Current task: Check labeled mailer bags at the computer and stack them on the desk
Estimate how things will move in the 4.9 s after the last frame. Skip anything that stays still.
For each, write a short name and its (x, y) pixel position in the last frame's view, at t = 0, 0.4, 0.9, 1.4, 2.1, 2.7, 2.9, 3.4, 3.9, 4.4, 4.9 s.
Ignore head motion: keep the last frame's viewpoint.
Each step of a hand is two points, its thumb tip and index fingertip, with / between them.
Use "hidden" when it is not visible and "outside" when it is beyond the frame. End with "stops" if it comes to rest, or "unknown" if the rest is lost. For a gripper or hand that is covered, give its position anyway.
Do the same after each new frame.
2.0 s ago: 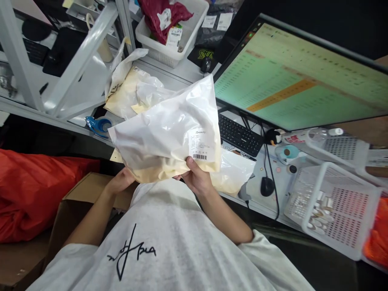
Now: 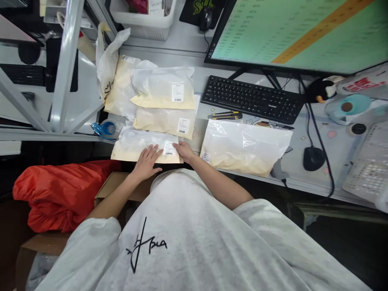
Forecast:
small white and yellow mailer bag: (110, 61) (110, 61) (110, 61) (110, 61) (110, 61) (110, 61) (109, 61) (86, 86) (162, 147) (185, 131) (188, 126)
left hand: (158, 165)/(160, 149) (152, 153)/(159, 144) (156, 156)/(162, 145) (165, 160)/(168, 148) (168, 164)/(169, 151) (128, 113)/(125, 110) (105, 84)/(98, 81) (27, 44)/(57, 55) (124, 133)/(142, 125) (124, 136)/(126, 131) unknown
right hand: (170, 141)/(169, 144) (185, 150)/(185, 152) (179, 154)/(180, 155) (178, 154)/(179, 157) (175, 154)/(178, 158) (178, 153)/(184, 156) (185, 147)/(189, 150) (190, 133)/(194, 126) (170, 190)/(175, 126) (195, 148)/(191, 137) (197, 150)/(190, 140)

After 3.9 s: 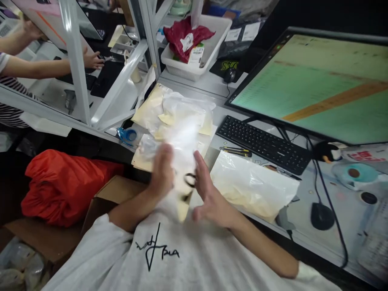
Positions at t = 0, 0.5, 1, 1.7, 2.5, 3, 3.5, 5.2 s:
small white and yellow mailer bag: (183, 162) (203, 154) (207, 150) (152, 174) (182, 101) (192, 96) stops
flat white and yellow mailer bag: (145, 87) (145, 87) (145, 87) (145, 87) (145, 87) (145, 74) (150, 81) (214, 174)
left hand: (166, 142)/(174, 140) (157, 145)/(156, 141) unknown
right hand: (190, 196)/(198, 147) (213, 169)/(209, 160) (215, 171)/(209, 162) (179, 177)/(176, 176) (215, 117)/(215, 112) (208, 115)/(210, 109) (203, 113)/(213, 106) (237, 180)/(223, 180)

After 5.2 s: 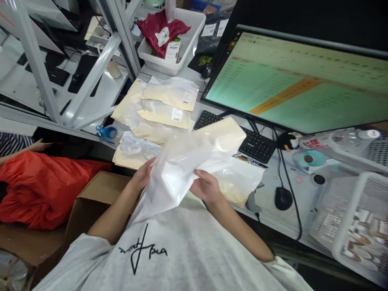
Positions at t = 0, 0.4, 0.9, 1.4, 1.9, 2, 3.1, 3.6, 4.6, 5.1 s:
flat white and yellow mailer bag: (185, 166) (191, 140) (158, 129) (154, 127) (158, 121) (168, 103) (217, 176) (218, 175) (216, 195) (216, 195)
large white and yellow mailer bag: (129, 107) (129, 107) (129, 107) (129, 107) (129, 107) (129, 107) (129, 107) (131, 104) (176, 145) (201, 172)
left hand: (153, 158)/(159, 160) (137, 150)/(156, 152) (143, 148)/(145, 139) (144, 149)/(144, 141) (144, 142)/(144, 135) (143, 136)/(143, 128) (159, 144)/(159, 143) (123, 111)/(119, 112) (166, 166)/(179, 148) (151, 157)/(142, 130)
right hand: (195, 169)/(185, 170) (206, 128)/(201, 122) (202, 144)/(206, 130) (181, 158)/(182, 142) (181, 149)/(184, 135) (183, 143)/(186, 127) (228, 192)/(234, 193) (231, 190)/(242, 194) (162, 184)/(168, 146) (223, 153)/(212, 146)

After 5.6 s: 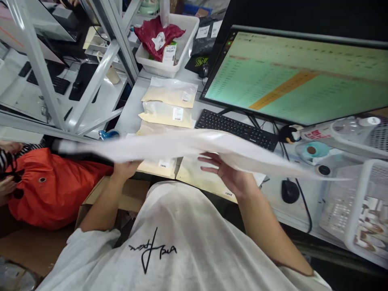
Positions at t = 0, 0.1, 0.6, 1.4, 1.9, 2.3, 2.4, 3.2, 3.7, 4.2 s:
flat white and yellow mailer bag: (203, 175) (203, 175) (203, 175) (203, 175) (203, 175) (203, 175) (203, 175) (254, 175) outside (231, 170)
large white and yellow mailer bag: (191, 147) (185, 133) (181, 143) (197, 142) (199, 142) (198, 150) (192, 152) (139, 118) (181, 134) hidden
right hand: (218, 154)/(209, 147) (224, 151)/(210, 145) (213, 159)/(216, 150) (236, 157)/(242, 152) (237, 159)/(246, 157) (234, 165)/(238, 159) (231, 169)/(233, 163) (246, 188)/(241, 188) (306, 232)/(302, 226) (219, 170)/(229, 166)

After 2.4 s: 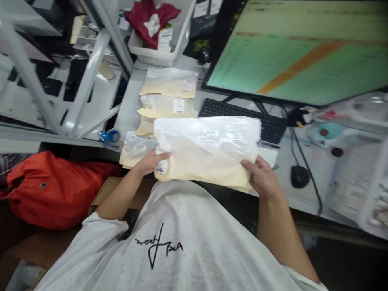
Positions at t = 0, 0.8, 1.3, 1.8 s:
flat white and yellow mailer bag: (267, 158) (271, 168) outside (233, 155)
large white and yellow mailer bag: (207, 151) (136, 116) (177, 126) hidden
left hand: (168, 152)/(165, 147) (123, 135)/(118, 128) (156, 138)/(155, 132) unknown
right hand: (242, 160)/(243, 153) (257, 178)/(251, 178) (325, 220)/(319, 213) (227, 161)/(237, 156)

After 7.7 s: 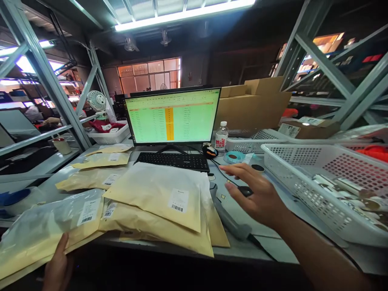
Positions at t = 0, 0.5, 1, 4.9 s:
black wired computer mouse: (244, 192) (246, 195) (249, 197) (250, 198)
right hand: (232, 186)/(222, 172) (240, 194)/(240, 182) (244, 197)/(244, 184) (246, 189)/(245, 176)

